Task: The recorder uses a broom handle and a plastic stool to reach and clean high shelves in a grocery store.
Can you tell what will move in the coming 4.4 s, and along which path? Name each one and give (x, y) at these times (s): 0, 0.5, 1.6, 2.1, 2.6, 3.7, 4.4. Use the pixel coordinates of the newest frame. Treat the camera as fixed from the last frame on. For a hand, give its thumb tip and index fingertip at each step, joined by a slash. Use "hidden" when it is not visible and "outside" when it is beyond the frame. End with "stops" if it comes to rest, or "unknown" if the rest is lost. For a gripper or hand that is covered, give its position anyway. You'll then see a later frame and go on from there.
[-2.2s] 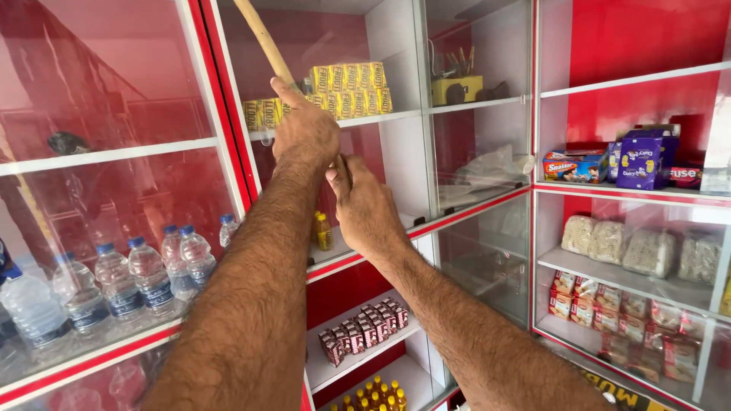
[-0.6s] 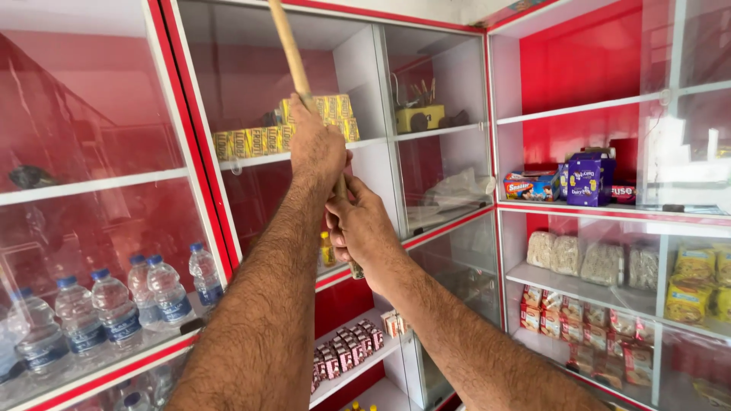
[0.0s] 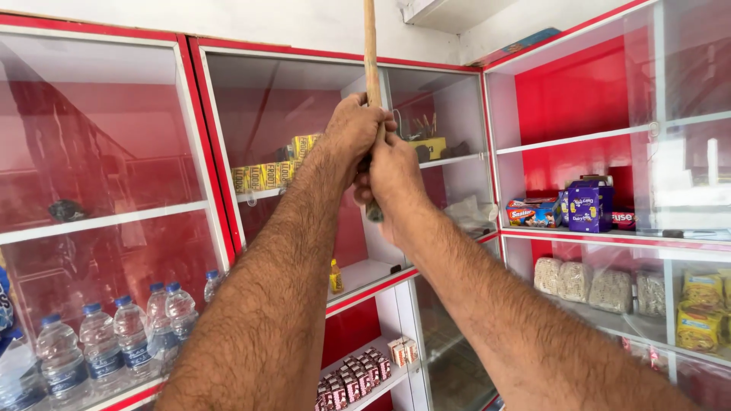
long wooden broom handle: (371, 71) (362, 24) (269, 37) (296, 51) (226, 54) (173, 45) (366, 20)
left hand: (381, 109)/(379, 101) (374, 60)/(352, 33) (289, 66)/(266, 45) (308, 73)/(282, 42) (250, 74)/(216, 54) (209, 77)/(164, 49) (378, 34)/(363, 17)
right hand: (373, 126)/(361, 146) (369, 74)/(355, 85) (301, 125)/(285, 114) (293, 134)/(289, 120) (270, 136)/(267, 122) (230, 149)/(233, 126) (388, 104)/(400, 83)

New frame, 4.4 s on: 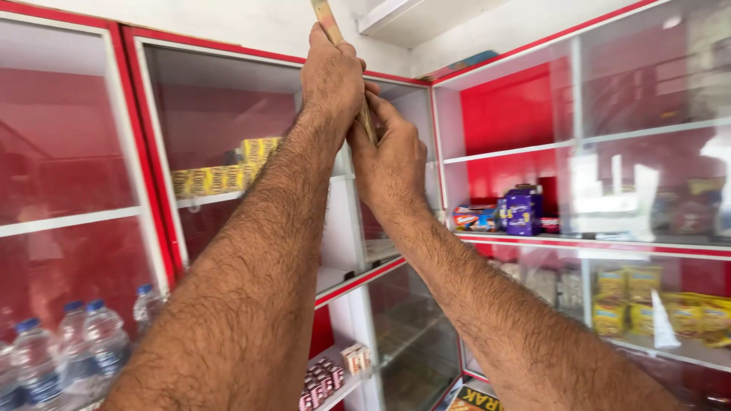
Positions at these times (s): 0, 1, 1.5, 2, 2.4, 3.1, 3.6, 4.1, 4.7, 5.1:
long wooden broom handle: (328, 23) (485, 43) outside outside outside outside outside outside outside outside
left hand: (340, 39)/(325, 22) outside outside outside outside outside outside outside outside outside
right hand: (349, 110)/(362, 90) (471, 61)/(478, 30) (584, 37)/(597, 11) (577, 44)/(578, 19) outside outside outside outside outside outside

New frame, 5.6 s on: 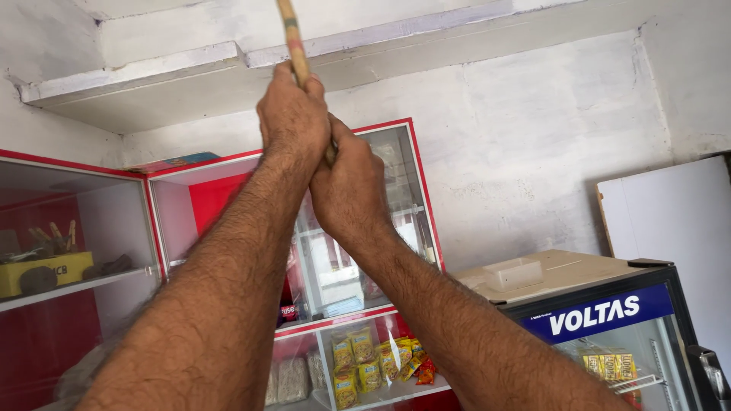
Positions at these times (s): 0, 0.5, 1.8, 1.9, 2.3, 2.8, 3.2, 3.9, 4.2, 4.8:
long wooden broom handle: (296, 49) (290, 32) (359, 42) (347, 43) (234, 61) (351, 58) (307, 72) (297, 111) (311, 131) (346, 139)
left hand: (311, 79)/(302, 76) (319, 65)/(292, 52) (365, 77)/(355, 83) (356, 79)/(348, 86) (270, 93)/(253, 93) (359, 90)/(351, 86) (329, 108)/(313, 100) (317, 134)/(307, 134) (327, 145)/(328, 139) (350, 156)/(353, 148)
right hand: (312, 145)/(322, 127) (334, 135)/(335, 126) (354, 139)/(354, 134) (348, 142)/(349, 138) (296, 157)/(302, 135) (350, 148)/(365, 127) (341, 168)/(345, 153) (325, 192)/(332, 174) (324, 179)/(336, 168) (351, 174)/(356, 161)

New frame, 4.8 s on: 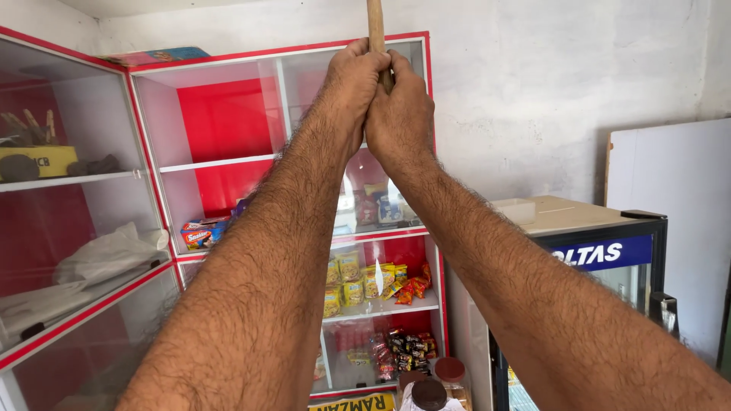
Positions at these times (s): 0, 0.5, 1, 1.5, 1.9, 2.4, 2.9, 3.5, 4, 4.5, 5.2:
long wooden broom handle: (376, 32) (375, 69) (379, 77) (389, 78) (402, 42) (399, 33) (404, 31) (407, 31) (404, 33) (407, 26) (354, 36)
left hand: (379, 53)/(380, 48) (371, 41)/(373, 57) (378, 60)/(382, 71) (383, 66)/(387, 64) (411, 56)/(417, 57) (408, 57)/(411, 50) (415, 59)/(406, 47) (421, 64)/(402, 40) (419, 69)/(399, 48) (418, 66)/(402, 46) (362, 67)/(350, 60)
right hand: (378, 75)/(383, 62) (369, 63)/(366, 75) (375, 69)/(370, 74) (384, 74)/(387, 65) (406, 66)/(407, 63) (410, 68)/(416, 51) (410, 70)/(418, 57) (408, 81)/(423, 60) (403, 88)/(422, 69) (414, 86)/(423, 68) (352, 98)/(368, 78)

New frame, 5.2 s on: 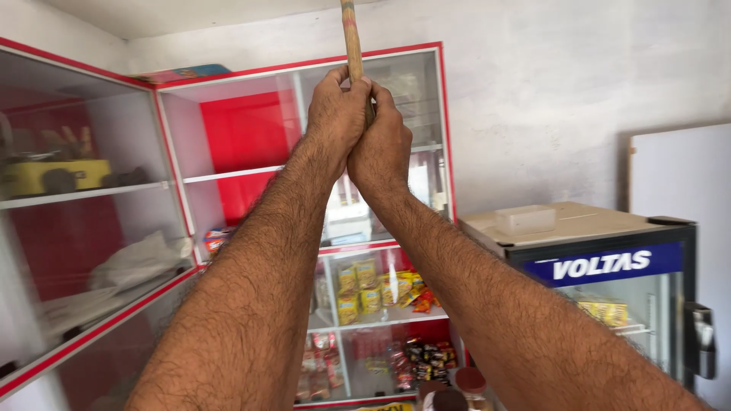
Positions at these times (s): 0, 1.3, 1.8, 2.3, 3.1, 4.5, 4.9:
long wooden broom handle: (353, 49) (159, 94) (96, 190) (116, 286) (168, 409) outside outside
left hand: (362, 78)/(351, 72) (170, 107)/(176, 133) (78, 102)/(101, 135) (60, 131)/(92, 162) (75, 203)/(112, 231) (150, 356)/(200, 407) (190, 374)/outside
right hand: (353, 108)/(369, 89) (202, 298)/(221, 247) (143, 369)/(161, 305) outside (138, 355)/(157, 315) (140, 254)/(133, 276) (168, 279)/(171, 301)

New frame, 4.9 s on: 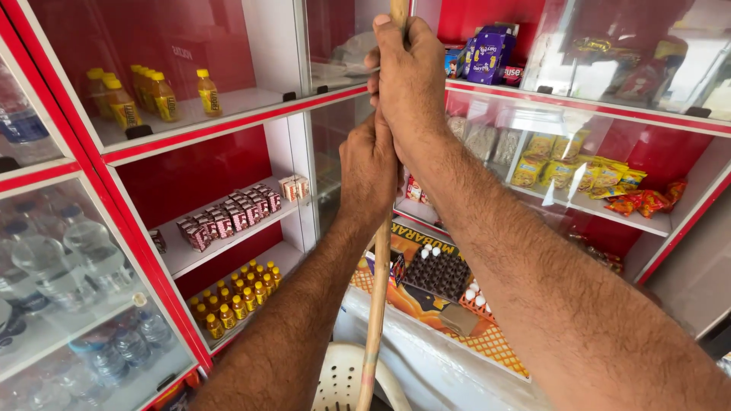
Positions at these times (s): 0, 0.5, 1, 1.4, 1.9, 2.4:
long wooden broom handle: (383, 234) (412, 269) (455, 362) outside outside outside
left hand: (381, 98)/(400, 148) (410, 139)/(429, 171) (446, 219)/(470, 236) (525, 371)/(540, 375) outside outside
right hand: (381, 16)/(379, 43) (422, 26)/(408, 55) (459, 103)/(442, 123) (542, 269)/(526, 286) outside outside

